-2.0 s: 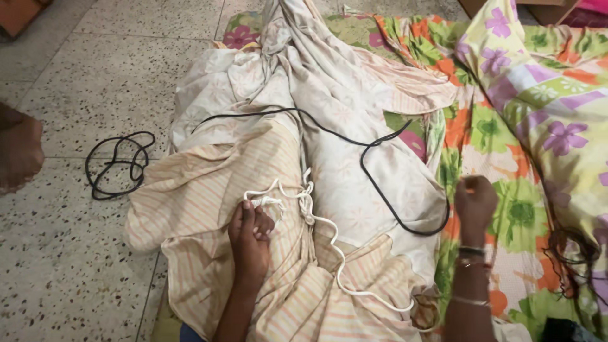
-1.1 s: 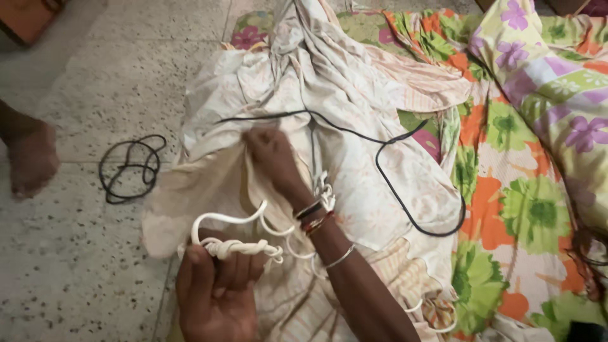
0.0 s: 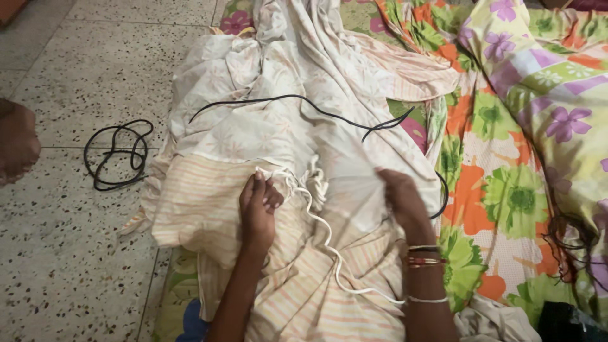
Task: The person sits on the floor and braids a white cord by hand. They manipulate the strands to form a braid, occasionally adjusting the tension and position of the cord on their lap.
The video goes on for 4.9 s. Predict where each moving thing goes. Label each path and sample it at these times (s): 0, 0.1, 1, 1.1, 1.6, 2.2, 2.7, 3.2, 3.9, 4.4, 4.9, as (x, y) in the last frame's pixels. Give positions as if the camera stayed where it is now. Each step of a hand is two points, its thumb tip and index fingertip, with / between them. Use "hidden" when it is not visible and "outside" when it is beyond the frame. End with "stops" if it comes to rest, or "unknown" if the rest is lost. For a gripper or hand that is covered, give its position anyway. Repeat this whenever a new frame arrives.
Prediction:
white cord: (296, 187) (308, 188) (309, 206) (311, 207) (305, 206) (301, 213) (292, 217) (299, 222) (301, 189) (311, 205) (318, 217)
left hand: (258, 174)/(268, 183) (256, 176)/(267, 184) (256, 185)/(266, 194) (260, 185)/(269, 194) (252, 186)/(263, 193) (217, 203)/(236, 222) (221, 200)/(231, 206) (218, 201)/(231, 207) (251, 186)/(262, 203) (294, 205)/(294, 221) (310, 214)/(319, 219)
right hand: (384, 171)/(386, 184) (420, 164)/(422, 172) (379, 201)/(426, 174) (371, 210)/(405, 186) (345, 222)/(346, 209) (327, 212)/(326, 202) (351, 198)/(353, 191) (410, 194)/(400, 191) (353, 189)/(356, 169) (337, 228)/(339, 195) (321, 246)/(330, 198)

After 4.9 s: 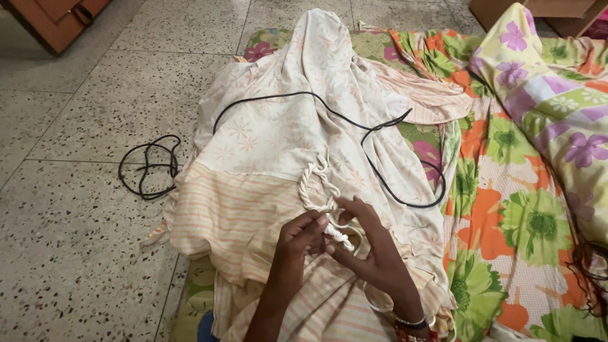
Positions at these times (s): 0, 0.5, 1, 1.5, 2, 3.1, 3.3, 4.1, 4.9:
white cord: (328, 220) (329, 217) (333, 219) (329, 220) (314, 209) (322, 216) (315, 217) (320, 215) (326, 223)
left hand: (320, 217)/(329, 223) (314, 210)/(325, 225) (322, 212)/(333, 217) (317, 210)/(328, 220) (297, 204)/(301, 221) (314, 210)/(316, 213) (321, 219)/(313, 209) (316, 212)/(322, 211) (313, 225)/(333, 218)
right hand: (331, 248)/(340, 202) (343, 235)/(344, 225) (347, 242)/(342, 233) (343, 246)/(341, 231) (320, 240)/(322, 217) (321, 240)/(329, 240) (322, 241)/(326, 241) (330, 236)/(331, 250) (354, 222)/(354, 243)

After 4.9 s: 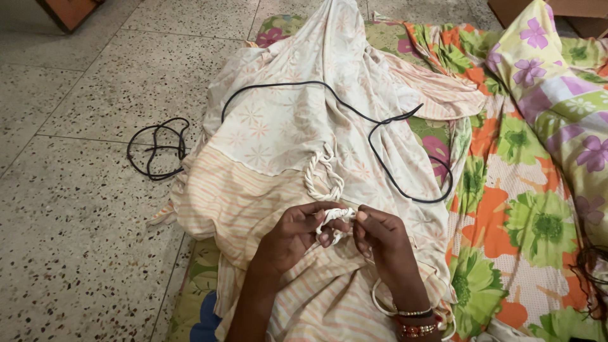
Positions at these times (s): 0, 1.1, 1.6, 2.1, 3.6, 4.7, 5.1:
white cord: (334, 213) (338, 215) (346, 220) (347, 225) (308, 202) stops
left hand: (322, 214)/(342, 209) (339, 214)/(341, 222) (358, 231)/(354, 220) (353, 239)/(354, 222) (291, 192)/(297, 194) (283, 189)/(287, 193) (280, 188)/(286, 190)
right hand: (363, 214)/(361, 235) (356, 218)/(357, 222) (369, 216)/(367, 237) (366, 226)/(368, 246) (339, 225)/(343, 214) (402, 204)/(403, 219) (407, 211)/(415, 214)

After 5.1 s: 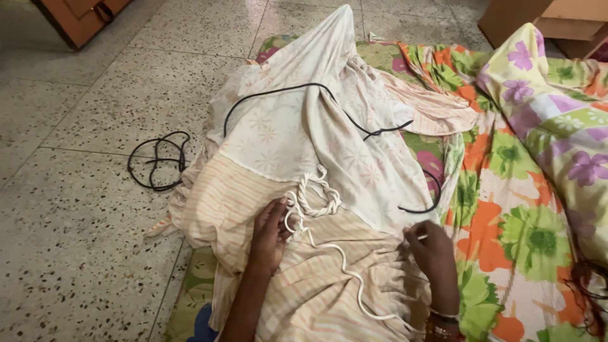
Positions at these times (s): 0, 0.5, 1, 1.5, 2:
white cord: (306, 217) (321, 220) (325, 226) (333, 230) (340, 234)
left hand: (283, 202)/(288, 204) (303, 204)/(310, 208) (310, 208)/(315, 212) (317, 211)/(324, 213) (332, 219)/(340, 224)
right hand: (408, 226)/(416, 229) (340, 251)/(337, 235) (328, 267)/(324, 263) (341, 241)/(333, 237) (345, 234)/(335, 228)

